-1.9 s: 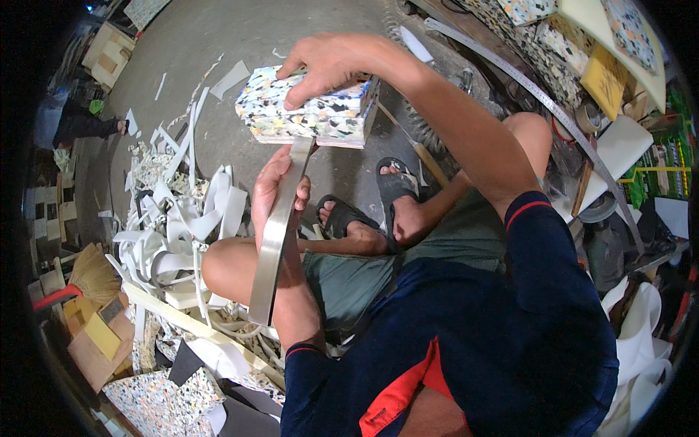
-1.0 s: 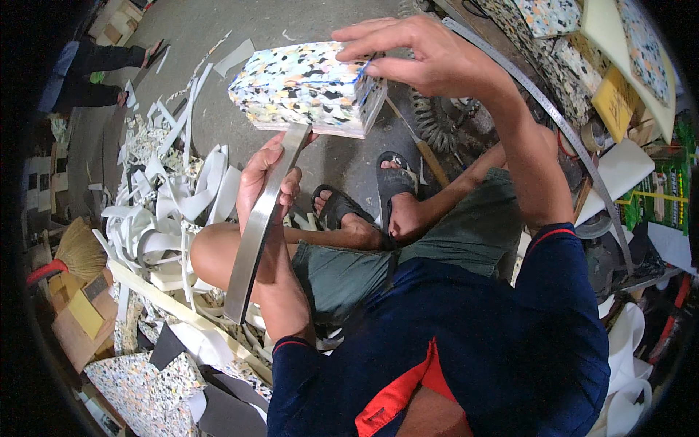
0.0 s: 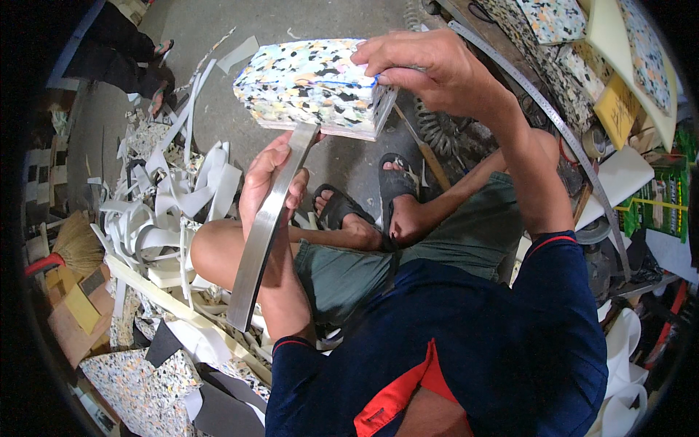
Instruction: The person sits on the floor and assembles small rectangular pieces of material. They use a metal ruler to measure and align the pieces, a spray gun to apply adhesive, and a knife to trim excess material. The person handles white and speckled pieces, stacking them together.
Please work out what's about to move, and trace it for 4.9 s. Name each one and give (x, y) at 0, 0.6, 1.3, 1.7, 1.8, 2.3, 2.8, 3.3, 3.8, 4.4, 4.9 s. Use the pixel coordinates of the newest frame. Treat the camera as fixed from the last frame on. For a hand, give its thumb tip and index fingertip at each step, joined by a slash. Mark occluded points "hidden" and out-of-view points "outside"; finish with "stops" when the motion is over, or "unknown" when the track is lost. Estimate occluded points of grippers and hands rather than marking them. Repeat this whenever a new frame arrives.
speckled foam block with metal bracket: (312, 90) (309, 91) (309, 89) (308, 70) (318, 60) (366, 31) (410, 27) (427, 34) (359, 60) (353, 69) (347, 71)
left hand: (277, 144)/(302, 126) (281, 144)/(301, 129) (296, 144)/(302, 127) (312, 140)/(292, 110) (325, 138)/(294, 99) (365, 121)/(320, 76) (390, 118)/(357, 64) (358, 70)/(367, 45) (332, 98)/(319, 75) (357, 104)/(334, 79) (352, 103)/(339, 83)
right hand: (380, 76)/(371, 67) (379, 91)/(371, 70) (368, 104)/(364, 88) (363, 99)/(368, 77) (360, 85)/(371, 54) (409, 61)/(427, 37) (446, 65)/(468, 39) (462, 90)/(487, 76) (401, 123)/(407, 102) (385, 101)/(398, 109) (385, 100)/(387, 109)

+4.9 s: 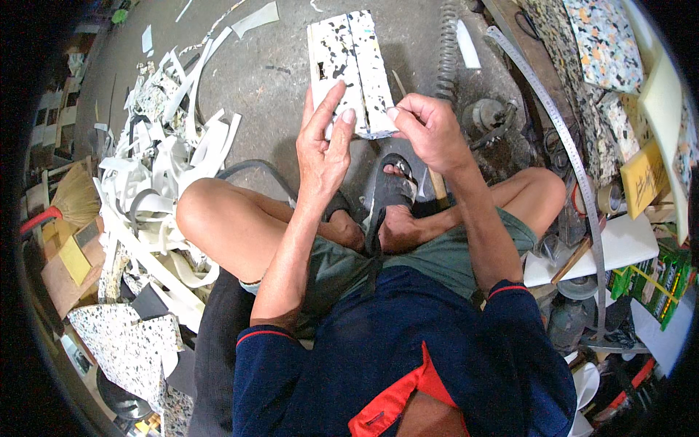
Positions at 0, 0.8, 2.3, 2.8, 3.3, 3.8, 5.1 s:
speckled foam block with metal bracket: (352, 73) (353, 73) (347, 127) (348, 126) (354, 150) (347, 177) (343, 158)
left hand: (349, 113)/(340, 86) (357, 113)/(347, 85) (344, 140)/(331, 105) (347, 137)/(331, 102) (350, 159)/(306, 115) (347, 159)/(322, 117) (330, 133)/(303, 98)
right hand: (389, 114)/(390, 123) (385, 117)/(393, 128) (369, 124)/(384, 132) (369, 124)/(376, 130) (376, 147)/(395, 153) (364, 136)/(366, 111) (365, 149)/(369, 125)

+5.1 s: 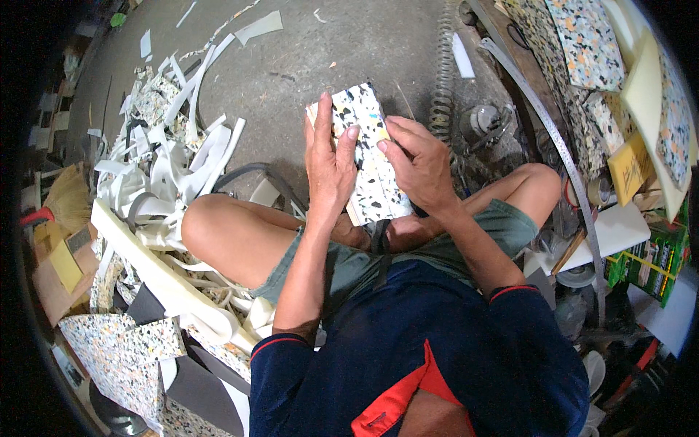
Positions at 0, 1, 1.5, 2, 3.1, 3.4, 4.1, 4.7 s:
speckled foam block with metal bracket: (364, 153) (365, 156) (357, 168) (271, 193) (293, 103) (291, 85) (328, 104) (325, 105)
left hand: (351, 129)/(325, 96) (384, 216)/(300, 126) (376, 229)/(296, 139) (223, 168)/(267, 125) (229, 143)/(267, 118) (221, 118)/(248, 112) (309, 89)/(294, 83) (315, 93)/(295, 84)
right hand: (384, 144)/(388, 122) (407, 199)/(419, 124) (379, 248)/(396, 144) (398, 176)/(412, 94) (444, 159)/(463, 142) (391, 158)/(400, 145) (324, 83)/(332, 62) (325, 98)/(326, 73)

